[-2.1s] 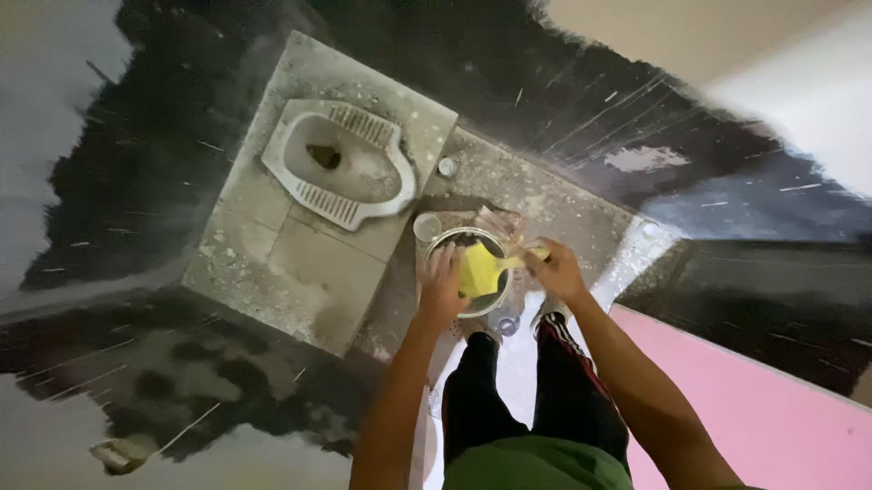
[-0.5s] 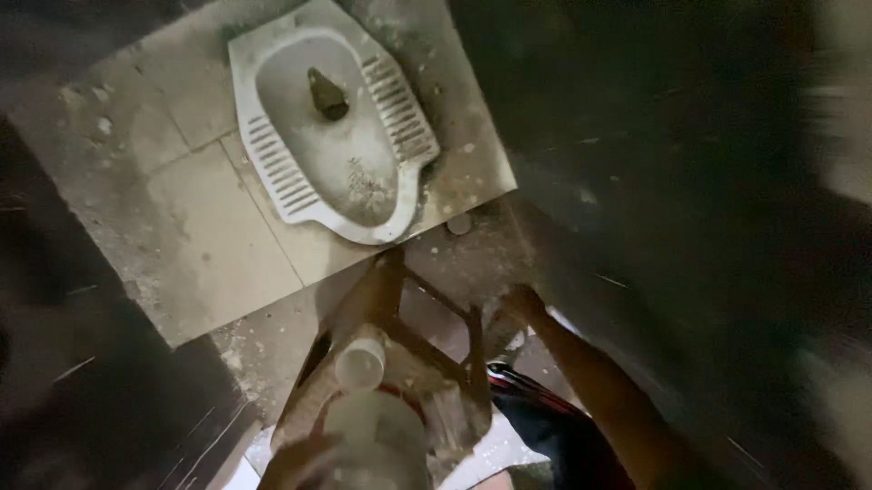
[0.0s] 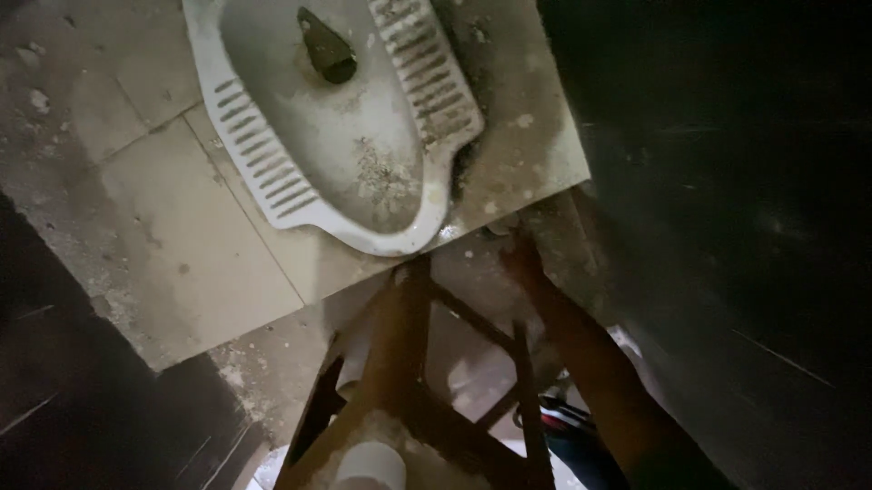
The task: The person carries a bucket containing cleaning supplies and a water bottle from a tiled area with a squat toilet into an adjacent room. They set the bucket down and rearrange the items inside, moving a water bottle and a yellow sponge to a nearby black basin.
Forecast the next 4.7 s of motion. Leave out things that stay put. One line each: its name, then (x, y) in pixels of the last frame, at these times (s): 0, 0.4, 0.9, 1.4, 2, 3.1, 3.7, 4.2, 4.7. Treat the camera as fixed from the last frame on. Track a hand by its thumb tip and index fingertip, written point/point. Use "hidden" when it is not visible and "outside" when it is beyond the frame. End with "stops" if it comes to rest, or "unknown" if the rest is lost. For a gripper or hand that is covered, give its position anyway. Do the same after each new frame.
translucent white plastic cup: (503, 226) (513, 240) (603, 400) outside outside outside outside stops
translucent white plastic cup: outside outside outside outside outside outside outside outside (656, 487)
right hand: (496, 249)/(514, 227) (506, 261)/(520, 255) (588, 406)/(584, 393) outside outside outside outside outside (633, 473)/(637, 474)

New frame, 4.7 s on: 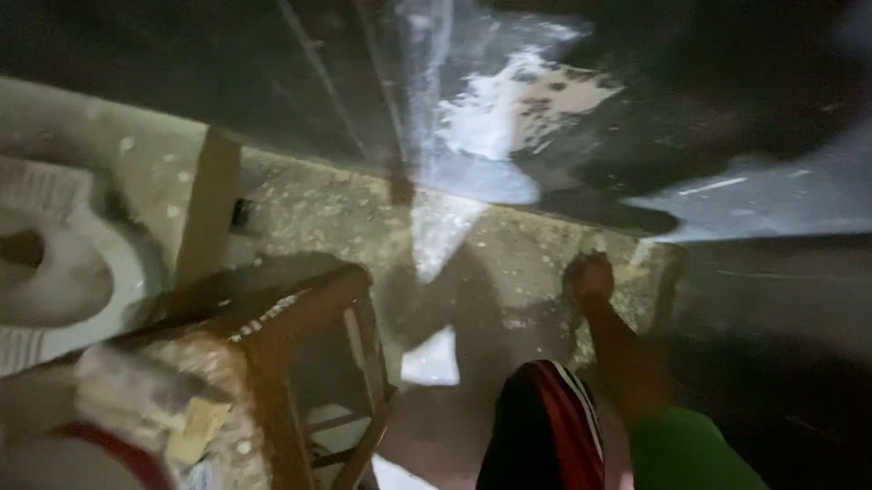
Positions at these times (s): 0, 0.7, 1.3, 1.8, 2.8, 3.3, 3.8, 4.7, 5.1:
translucent white plastic cup: (594, 249) outside hidden outside outside outside stops
left hand: (230, 470)/(219, 438) outside outside outside outside outside outside outside outside
right hand: (573, 262)/(581, 260) outside unknown

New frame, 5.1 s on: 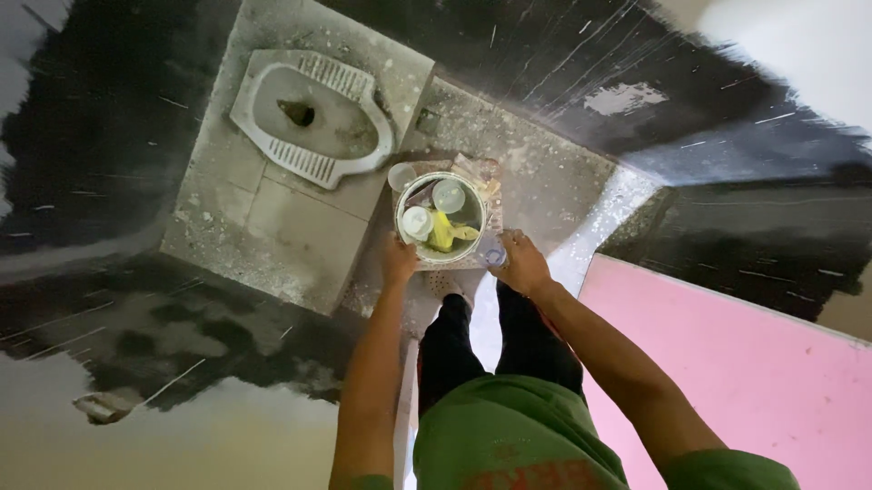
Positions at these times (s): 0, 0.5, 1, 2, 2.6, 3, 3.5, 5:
left hand: (411, 244)/(405, 237) (412, 254)/(411, 246) (375, 212)/(362, 194) (404, 192)/(401, 165) (393, 225)/(377, 207) (392, 237)/(375, 223) (392, 238)/(376, 226) (396, 244)/(384, 233)
right hand: (490, 269)/(498, 236) (496, 268)/(497, 244) (491, 261)/(495, 236) (502, 202)/(511, 206) (495, 201)/(502, 187) (488, 184)/(455, 164) (468, 184)/(443, 173) (480, 194)/(456, 178)

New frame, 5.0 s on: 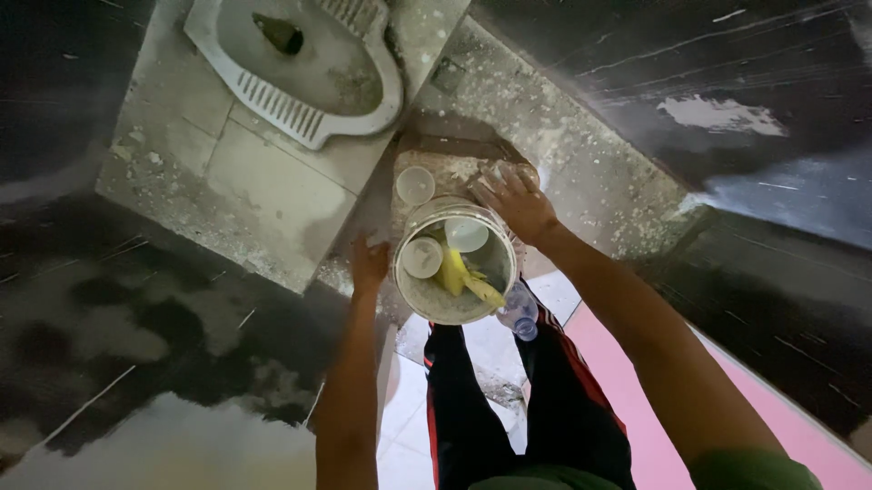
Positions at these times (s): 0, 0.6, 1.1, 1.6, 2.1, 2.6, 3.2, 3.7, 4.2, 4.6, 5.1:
paint-splattered brown plastic stool: (456, 191) (456, 191) (456, 191) (456, 191) (456, 191) (462, 194) (461, 195) (463, 193) (464, 196) (466, 197) (472, 202)
white paint bucket: (455, 265) (455, 265) (455, 265) (455, 265) (455, 265) (454, 267) (453, 269) (453, 268) (455, 271) (460, 273) (464, 282)
clear blue plastic water bottle: (519, 312) (519, 312) (519, 312) (519, 312) (519, 312) (518, 316) (518, 320) (519, 319) (520, 324) (526, 321) (535, 331)
worn paintbrush: (493, 184) (493, 185) (497, 190) (501, 195) (501, 195) (500, 199) (494, 202) (495, 202) (496, 204) (499, 204) (506, 208)
left hand: (387, 245)/(374, 229) (395, 245)/(381, 233) (380, 233)/(385, 234) (393, 247)/(387, 237) (394, 225)/(395, 226) (403, 214)/(395, 210) (408, 212)/(395, 204) (413, 206)/(396, 201) (414, 206)/(407, 203) (419, 209)/(411, 206) (421, 218)/(412, 214)
right hand: (505, 211)/(477, 184) (509, 224)/(493, 182) (515, 232)/(515, 185) (512, 219)/(538, 191) (515, 219)/(527, 211) (515, 226)/(528, 208) (519, 214)/(522, 209) (517, 213)/(515, 213) (519, 216)/(518, 216) (523, 214)/(522, 214) (529, 217)/(525, 218)

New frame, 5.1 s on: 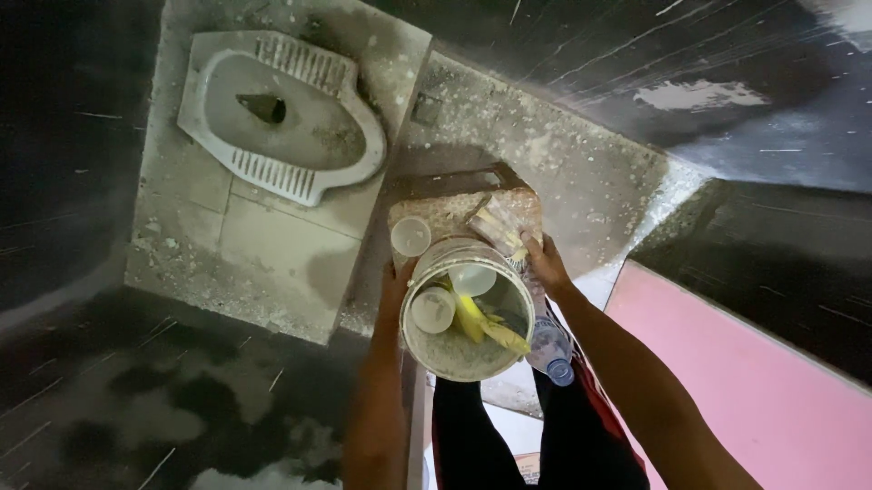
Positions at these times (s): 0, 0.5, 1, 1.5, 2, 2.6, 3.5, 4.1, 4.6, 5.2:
paint-splattered brown plastic stool: (465, 231) (476, 238) (476, 239) (483, 239) (484, 249) (484, 274) (536, 302) (562, 330) (568, 357) (562, 423)
white paint bucket: (467, 316) (479, 325) (480, 325) (487, 325) (485, 335) (486, 358) (550, 393) (589, 420) (597, 446) outside
yellow plastic scrub brush: (477, 320) (489, 330) (489, 334) (495, 332) (495, 345) (495, 370) (563, 413) (607, 436) (618, 461) outside
translucent white plastic cup: (433, 310) (442, 318) (440, 320) (447, 318) (447, 329) (443, 352) (498, 393) (540, 424) (550, 452) outside
translucent white plastic cup: (473, 276) (484, 282) (485, 284) (492, 284) (491, 294) (492, 314) (550, 343) (583, 370) (588, 398) (580, 460)
clear plastic cup: (410, 237) (418, 240) (418, 240) (427, 238) (424, 247) (421, 264) (456, 292) (479, 332) (487, 362) (474, 407)
clear blue plastic water bottle: (550, 351) (565, 365) (568, 369) (573, 371) (574, 382) (578, 413) (679, 458) (734, 469) (741, 489) outside
worn paintbrush: (500, 230) (511, 236) (514, 238) (518, 237) (522, 248) (523, 267) (588, 281) (621, 304) (614, 332) (615, 396)
left hand: (418, 256)/(412, 253) (418, 268)/(410, 259) (419, 272)/(420, 259) (425, 268)/(412, 256) (426, 285)/(421, 271) (420, 308)/(416, 292) (464, 353)/(458, 328) (503, 388)/(493, 360) (510, 420)/(500, 390) (489, 460)/(470, 427)
right hand: (526, 234)/(524, 234) (539, 240)/(535, 238) (539, 246)/(532, 247) (547, 247)/(543, 250) (549, 258)/(549, 255) (553, 280)/(549, 280) (624, 307)/(611, 296) (650, 320)/(626, 320) (653, 342)/(632, 341) (660, 434)/(628, 414)

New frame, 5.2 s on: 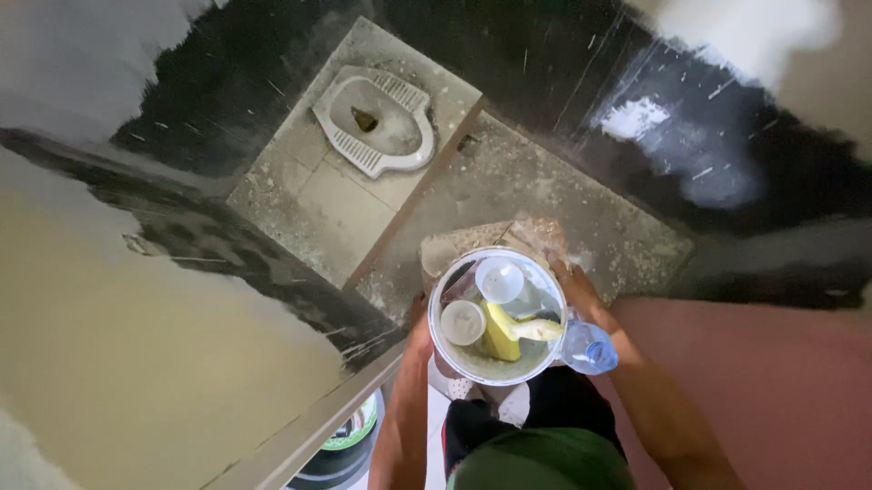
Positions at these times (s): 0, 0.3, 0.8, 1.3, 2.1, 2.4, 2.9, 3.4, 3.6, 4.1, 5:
paint-splattered brown plastic stool: (495, 265) (483, 305) (474, 341) (479, 361) (442, 414) (443, 444) (449, 480) (451, 489) outside outside outside
white paint bucket: (497, 317) (486, 340) (475, 371) (479, 380) (444, 430) (447, 457) (453, 489) outside outside outside outside
yellow plastic scrub brush: (508, 331) (496, 359) (485, 393) (493, 404) (447, 456) (449, 485) outside outside outside outside outside
translucent white plastic cup: (463, 323) (449, 347) (438, 379) (443, 397) (402, 436) (403, 460) (408, 489) outside outside outside outside
translucent white plastic cup: (499, 279) (489, 306) (479, 337) (480, 349) (448, 398) (452, 426) (458, 458) (459, 465) (452, 483) (449, 489) outside
clear plastic cup: (437, 256) (426, 283) (416, 313) (415, 335) (384, 368) (387, 390) (394, 418) (392, 432) (382, 452) (380, 464) (366, 486)
clear blue plastic water bottle: (587, 347) (579, 382) (567, 420) (578, 418) outside outside outside outside outside outside outside
left hand: (437, 296)/(431, 289) (419, 325)/(431, 324) (411, 354)/(407, 339) (415, 378)/(409, 363) (372, 416)/(370, 396) (375, 438)/(378, 416) (382, 457)/(382, 434) (379, 483)/(381, 455) outside/(374, 468) outside/(373, 482) outside
right hand: (553, 255)/(543, 272) (538, 300)/(531, 314) (533, 331)/(523, 338) (535, 335)/(535, 344) (511, 405)/(502, 404) (530, 444)/(509, 432) outside/(524, 481) outside/(516, 475) outside outside/(509, 489) outside

